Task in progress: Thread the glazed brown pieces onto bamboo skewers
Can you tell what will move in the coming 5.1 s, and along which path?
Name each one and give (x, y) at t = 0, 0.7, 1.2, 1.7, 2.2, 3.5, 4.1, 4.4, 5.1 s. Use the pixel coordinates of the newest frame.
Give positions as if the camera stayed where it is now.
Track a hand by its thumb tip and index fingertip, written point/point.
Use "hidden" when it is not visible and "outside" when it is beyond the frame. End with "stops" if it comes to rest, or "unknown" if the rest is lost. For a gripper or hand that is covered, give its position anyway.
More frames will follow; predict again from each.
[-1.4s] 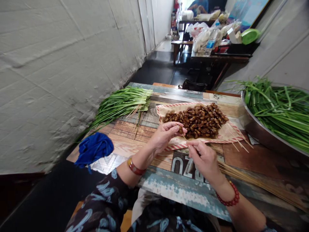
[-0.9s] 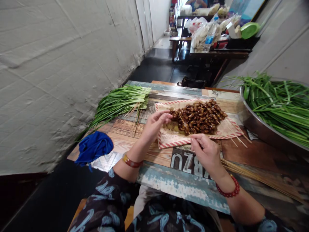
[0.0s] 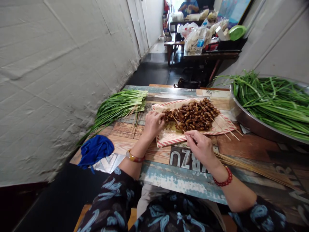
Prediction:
bamboo skewer: (180, 126) (176, 127) (175, 126) (174, 126) (176, 128) (178, 129) stops
glazed brown piece: (164, 117) (167, 119) (166, 119) (165, 119) (169, 122) (172, 123) (173, 123) (172, 123) (171, 121)
left hand: (162, 120)/(165, 117) (166, 119)/(168, 115) (165, 118)/(165, 113) (166, 119)/(166, 113) (168, 123)/(169, 115) (171, 122)/(174, 118) (171, 123)/(174, 120) (171, 122)/(173, 120) (176, 126)/(180, 124)
right hand: (188, 136)/(184, 136) (186, 138)/(181, 136) (187, 140)/(180, 135) (188, 140)/(180, 135) (188, 141)/(180, 135) (187, 139)/(183, 137) (185, 139)/(181, 137) (184, 139)/(180, 137) (181, 137)/(180, 140)

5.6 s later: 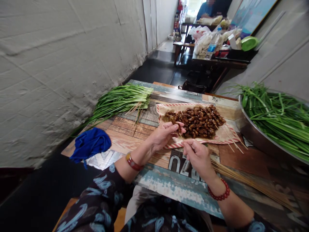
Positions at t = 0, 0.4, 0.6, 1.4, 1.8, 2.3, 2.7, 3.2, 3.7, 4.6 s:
left hand: (180, 127)/(183, 126) (184, 131)/(186, 130) (184, 131)/(184, 131) (174, 120)/(177, 119) (176, 120)/(180, 117) (183, 131)/(184, 127) (183, 131)/(177, 130) (182, 128)/(181, 127) (178, 123)/(180, 119) (177, 122)/(178, 119)

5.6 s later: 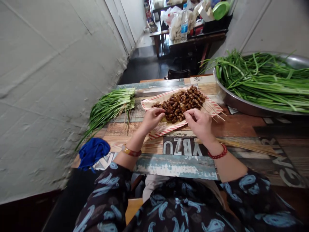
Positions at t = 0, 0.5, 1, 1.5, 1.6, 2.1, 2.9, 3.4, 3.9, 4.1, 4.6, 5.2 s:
bamboo skewer: (181, 109) (179, 112) (175, 113) (172, 115) (171, 115) (167, 117) (163, 118) stops
glazed brown piece: (182, 111) (180, 113) (176, 114) (173, 117) (173, 117) (170, 119) (169, 122) (168, 124) (168, 124) (168, 124) (168, 125) (166, 121)
glazed brown piece: hidden hidden (169, 106) (167, 109) (166, 109) (162, 112) (160, 116) (160, 119) (160, 118) (160, 118) (160, 119) (159, 116)
glazed brown piece: hidden (167, 114) (158, 108) (154, 108) (154, 109) (154, 109) (146, 110) (147, 110) (147, 110) (147, 110) (149, 111) (151, 110)
left hand: (165, 114)/(166, 112) (168, 112)/(167, 112) (156, 110)/(157, 106) (154, 112)/(155, 107) (154, 111)/(155, 107) (154, 112)/(155, 107) (146, 108)/(149, 109) (146, 107)/(149, 106) (146, 106)/(149, 106) (146, 106)/(150, 107) (148, 108)/(151, 107) (149, 107)/(151, 106)
right hand: (186, 114)/(185, 116) (184, 115)/(182, 119) (179, 118)/(178, 122) (176, 121)/(176, 124) (175, 122)/(176, 125) (175, 125)/(175, 128) (175, 127)/(172, 130) (175, 130)/(172, 131) (175, 129)/(172, 131) (176, 130)/(172, 131) (175, 129)/(172, 131) (173, 125)/(170, 131)

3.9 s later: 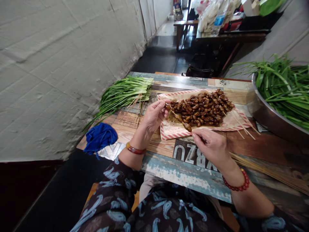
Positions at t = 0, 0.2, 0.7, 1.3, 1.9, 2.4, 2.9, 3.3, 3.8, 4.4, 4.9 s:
glazed brown piece: (187, 127) (187, 127) (186, 127) (186, 124) (188, 125) (187, 127) (186, 126) (184, 124) (182, 121) (181, 120) (185, 118)
glazed brown piece: (167, 106) (167, 106) (170, 108) (172, 107) (172, 109) (173, 110) (174, 110) (174, 110) (171, 108) (171, 109) hidden
left hand: (167, 102)/(169, 102) (168, 102)/(170, 103) (170, 104)/(172, 104) (171, 104)/(172, 103) (170, 105)/(176, 103) (173, 108)/(174, 105) (174, 109)/(176, 107) (175, 109)/(177, 107) (170, 107)/(172, 104) (170, 106)/(172, 105) (170, 104)/(174, 104)
right hand: (195, 135)/(191, 136) (195, 136)/(191, 136) (194, 135)/(191, 136) (194, 130)/(189, 135) (194, 132)/(190, 133) (192, 134)/(188, 136) (192, 134)/(188, 136) (190, 132)/(187, 135) (190, 134)/(188, 138) (188, 132)/(189, 139) (189, 130)/(188, 134)

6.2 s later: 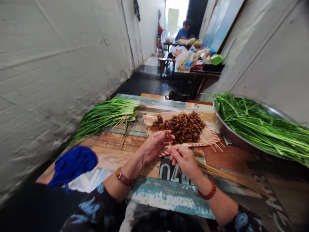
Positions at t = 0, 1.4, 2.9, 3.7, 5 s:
bamboo skewer: (169, 142) (161, 142) (166, 139) (167, 138) (168, 137)
glazed brown piece: (168, 139) (159, 136) (167, 139) stops
glazed brown piece: hidden (156, 131) (162, 131) stops
glazed brown piece: hidden (153, 125) (157, 122) stops
left hand: (165, 135)/(171, 133) (151, 125)/(157, 121) (166, 139)/(170, 134) (167, 139)/(170, 135) (164, 132)/(168, 127)

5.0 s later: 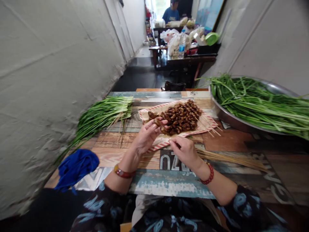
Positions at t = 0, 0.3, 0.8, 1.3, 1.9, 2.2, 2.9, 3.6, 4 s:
bamboo skewer: (163, 130) (165, 125) (189, 111) (199, 119) (201, 117) stops
glazed brown piece: (163, 130) (166, 128) (193, 114) hidden hidden hidden hidden hidden hidden
glazed brown piece: (158, 123) (160, 120) (186, 107) hidden hidden hidden hidden hidden hidden
glazed brown piece: (152, 115) (154, 112) (181, 101) hidden hidden hidden hidden hidden hidden
bamboo skewer: hidden hidden hidden hidden hidden hidden (208, 148) (178, 146) (182, 149)
left hand: (159, 125)/(163, 119) (145, 115)/(151, 114) (142, 115)/(147, 115) (138, 113)/(144, 115) (145, 127)/(151, 125) (190, 149)/(192, 135) (198, 150)/(207, 143) (149, 149)/(153, 138) (150, 157)/(156, 143)
right hand: (172, 141)/(171, 146) (175, 137)/(172, 140) (198, 119)/(198, 123) (213, 123)/(212, 122) (219, 152)/(217, 153) (219, 155)/(216, 158) (216, 156)/(214, 158) (231, 159)/(224, 159) (223, 163)/(216, 156)

